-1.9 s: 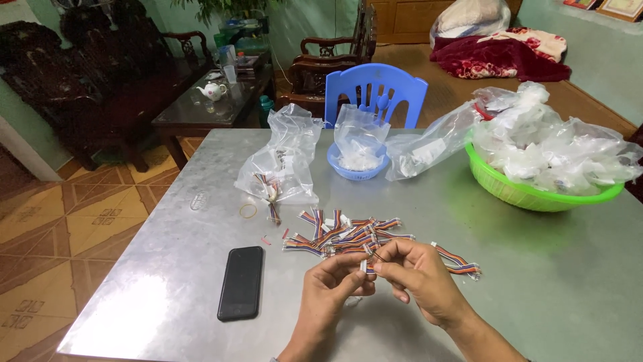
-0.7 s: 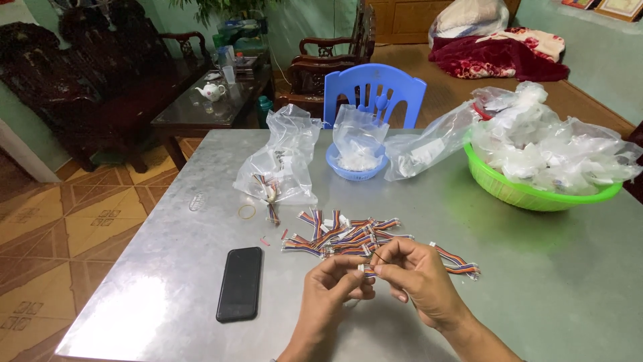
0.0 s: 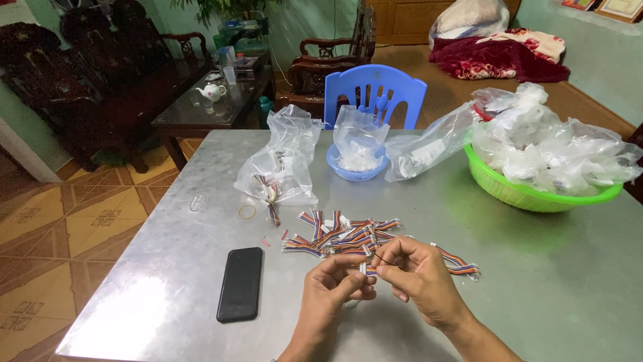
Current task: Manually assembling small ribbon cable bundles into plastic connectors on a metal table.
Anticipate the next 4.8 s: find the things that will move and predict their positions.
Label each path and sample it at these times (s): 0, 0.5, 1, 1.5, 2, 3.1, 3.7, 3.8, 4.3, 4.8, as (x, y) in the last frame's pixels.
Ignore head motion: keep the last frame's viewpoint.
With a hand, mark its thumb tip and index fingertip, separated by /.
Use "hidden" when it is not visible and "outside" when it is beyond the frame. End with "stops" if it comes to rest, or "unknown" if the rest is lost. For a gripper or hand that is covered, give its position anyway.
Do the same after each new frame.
multicolored ribbon cable: (375, 268) (373, 268) (371, 270) (374, 270) (374, 271) (374, 273) (391, 258) (420, 248) (448, 267) (463, 270)
white plastic connector: (363, 268) (363, 269) (361, 269) (363, 270) (363, 270) (364, 272) (371, 257) (396, 247) (427, 265) hidden
left hand: (363, 274)/(365, 260) (362, 274)/(365, 262) (361, 273)/(364, 263) (361, 273)/(367, 264) (361, 272)/(367, 261) (363, 274)/(371, 263) (359, 290)/(356, 264) (353, 303)/(357, 271) (355, 288)/(357, 278) (384, 315)/(383, 302)
right hand: (378, 268)/(385, 273) (374, 271)/(381, 272) (371, 270)/(378, 275) (377, 269)/(385, 274) (377, 270)/(384, 276) (373, 271)/(381, 276) (380, 265)/(385, 269) (410, 255)/(412, 257) (426, 243)/(423, 239) (407, 245)/(397, 234)

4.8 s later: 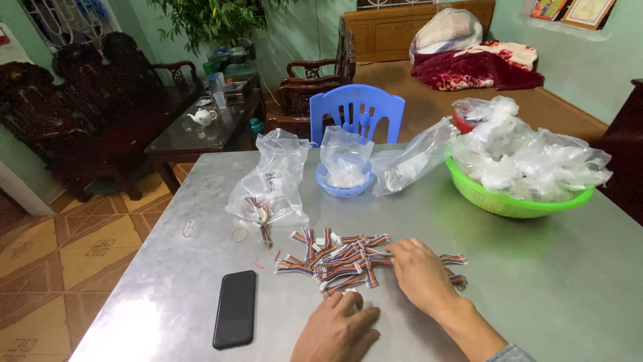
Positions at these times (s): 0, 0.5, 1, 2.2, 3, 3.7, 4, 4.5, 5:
multicolored ribbon cable: (382, 256) (383, 240) (396, 257) (365, 264) (361, 277) (351, 272) (355, 272) (353, 273) (359, 273)
left hand: (375, 329)/(374, 316) (371, 327)/(366, 310) (361, 319)/(361, 311) (354, 297)/(352, 289) (364, 306)/(356, 309) (351, 291)/(353, 293) (352, 293)/(358, 297) stops
right hand: (395, 258)/(386, 248) (394, 251)/(389, 239) (389, 268)/(392, 274) (357, 278)/(354, 278) (350, 293)/(359, 300) (357, 278)/(355, 272) (351, 287)/(355, 296) stops

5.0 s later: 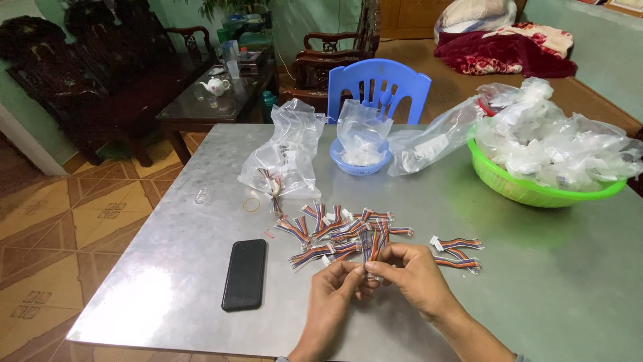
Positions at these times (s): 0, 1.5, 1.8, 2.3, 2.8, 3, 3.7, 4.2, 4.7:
multicolored ribbon cable: (373, 250) (396, 240) (393, 239) (381, 253) (380, 256) (382, 255) (382, 255) (379, 261) (376, 258)
left hand: (362, 268)/(368, 276) (373, 283)/(372, 290) (371, 282)/(370, 283) (362, 266)/(357, 259) (354, 259)/(353, 250) (356, 261)/(358, 245) (360, 263)/(363, 245) (362, 268)/(359, 254) (360, 263)/(360, 258)
right hand: (366, 264)/(370, 271) (384, 245)/(383, 244) (381, 249)/(385, 254) (373, 264)/(372, 266) (373, 267)/(373, 270) (370, 265)/(371, 269) (369, 264)/(373, 269) (367, 270)/(373, 274) (368, 265)/(371, 271)

